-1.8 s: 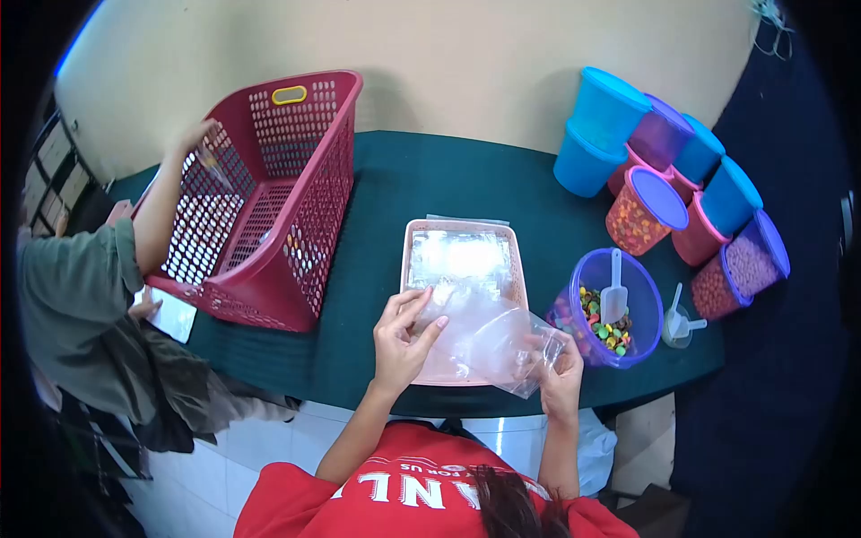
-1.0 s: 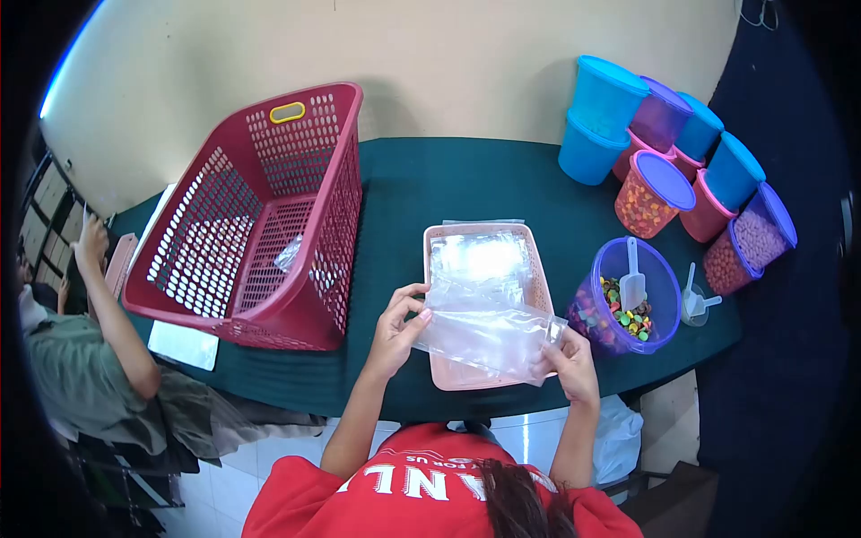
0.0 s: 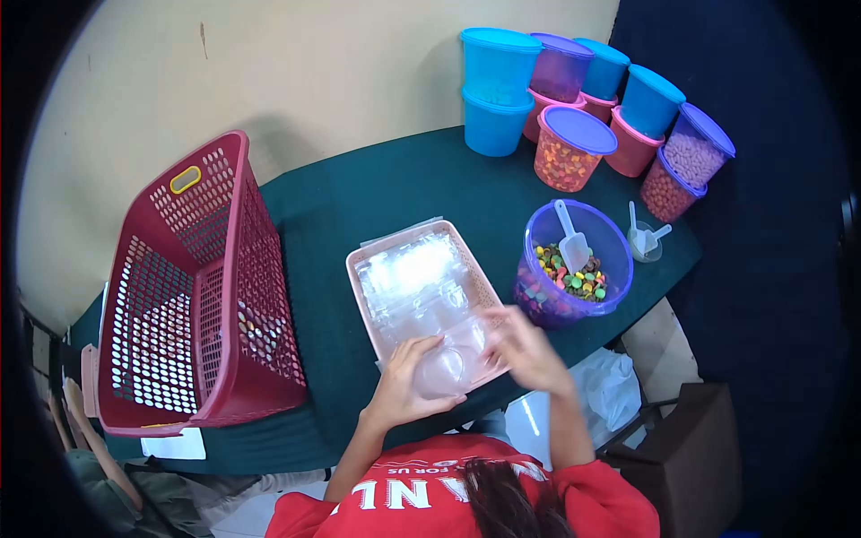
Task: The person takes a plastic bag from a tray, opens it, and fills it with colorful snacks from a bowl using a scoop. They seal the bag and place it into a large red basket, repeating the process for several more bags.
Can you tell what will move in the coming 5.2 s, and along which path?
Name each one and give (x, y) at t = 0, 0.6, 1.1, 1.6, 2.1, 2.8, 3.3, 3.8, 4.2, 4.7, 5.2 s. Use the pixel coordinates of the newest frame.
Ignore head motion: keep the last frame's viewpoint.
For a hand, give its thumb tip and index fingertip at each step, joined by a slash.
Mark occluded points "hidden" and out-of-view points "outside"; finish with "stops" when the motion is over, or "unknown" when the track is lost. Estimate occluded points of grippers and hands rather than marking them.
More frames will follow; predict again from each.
clear zip plastic bag: (452, 359) (521, 320) (564, 313) (573, 311) (574, 315) (559, 294) (540, 314) (522, 324) (591, 330) (598, 320) (603, 318)
large translucent plastic scoop: (572, 245) (580, 247) (547, 239) (536, 265) (576, 283) (592, 243) (571, 278) (602, 228) (563, 234) (591, 252) (584, 280)
left hand: (456, 400)/(440, 339) (548, 337)/(503, 296) (586, 332)/(551, 296) (598, 337)/(558, 288) (601, 348)/(558, 292) (585, 319)/(541, 263) (566, 340)/(529, 276) (548, 347)/(508, 287) (613, 355)/(581, 293) (622, 322)/(575, 292) (624, 319)/(577, 291)
right hand: (496, 339)/(487, 317) (579, 242)/(566, 235) (558, 237)/(547, 226) (550, 262)/(533, 253) (584, 278)/(565, 275) (613, 228)/(595, 229) (585, 267)/(578, 255) (627, 226)/(614, 204) (573, 232)/(563, 225) (600, 253)/(598, 246) (595, 273)/(575, 267)

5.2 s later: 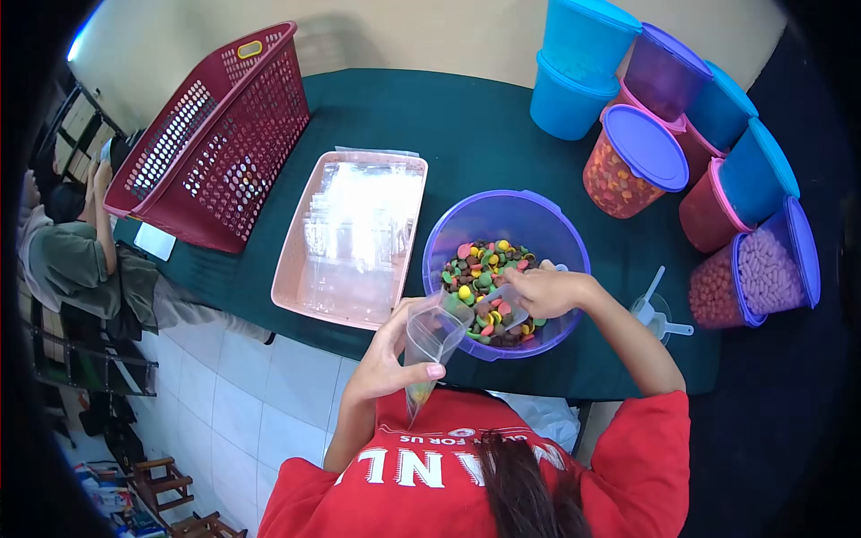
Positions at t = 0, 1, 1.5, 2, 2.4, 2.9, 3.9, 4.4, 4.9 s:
clear zip plastic bag: (430, 350) (378, 333) (344, 294) (383, 311) (383, 333) (424, 303) (327, 293) (357, 316) (397, 336)
large translucent plastic scoop: (506, 304) (433, 233) (500, 245) (484, 286) (497, 291) (469, 259) (499, 259) (394, 221) (466, 239)
left hand: (444, 373)/(438, 299) (427, 335)/(419, 256) (299, 263)/(404, 251) (342, 267)/(429, 272) (348, 311)/(419, 279) (457, 332)/(420, 257) (282, 229)/(345, 221) (344, 242)/(403, 267) (377, 266)/(421, 277)
right hand: (524, 306)/(510, 284) (430, 309)/(417, 253) (532, 261)/(525, 234) (505, 294)/(494, 273) (521, 280)/(516, 274) (511, 231)/(506, 218) (544, 257)/(541, 246) (464, 217)/(442, 193) (508, 226)/(488, 214)

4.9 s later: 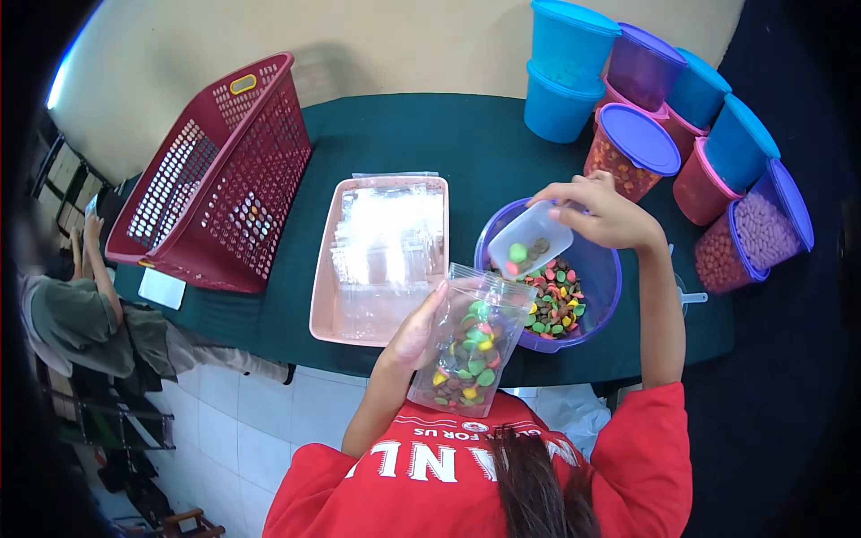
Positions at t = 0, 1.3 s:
clear zip plastic bag: (470, 343) (319, 414)
large translucent plastic scoop: (533, 239) (437, 363)
left hand: (443, 279)/(481, 284) (297, 399)/(299, 388)
right hand: (556, 226)/(536, 218) (318, 387)/(318, 381)

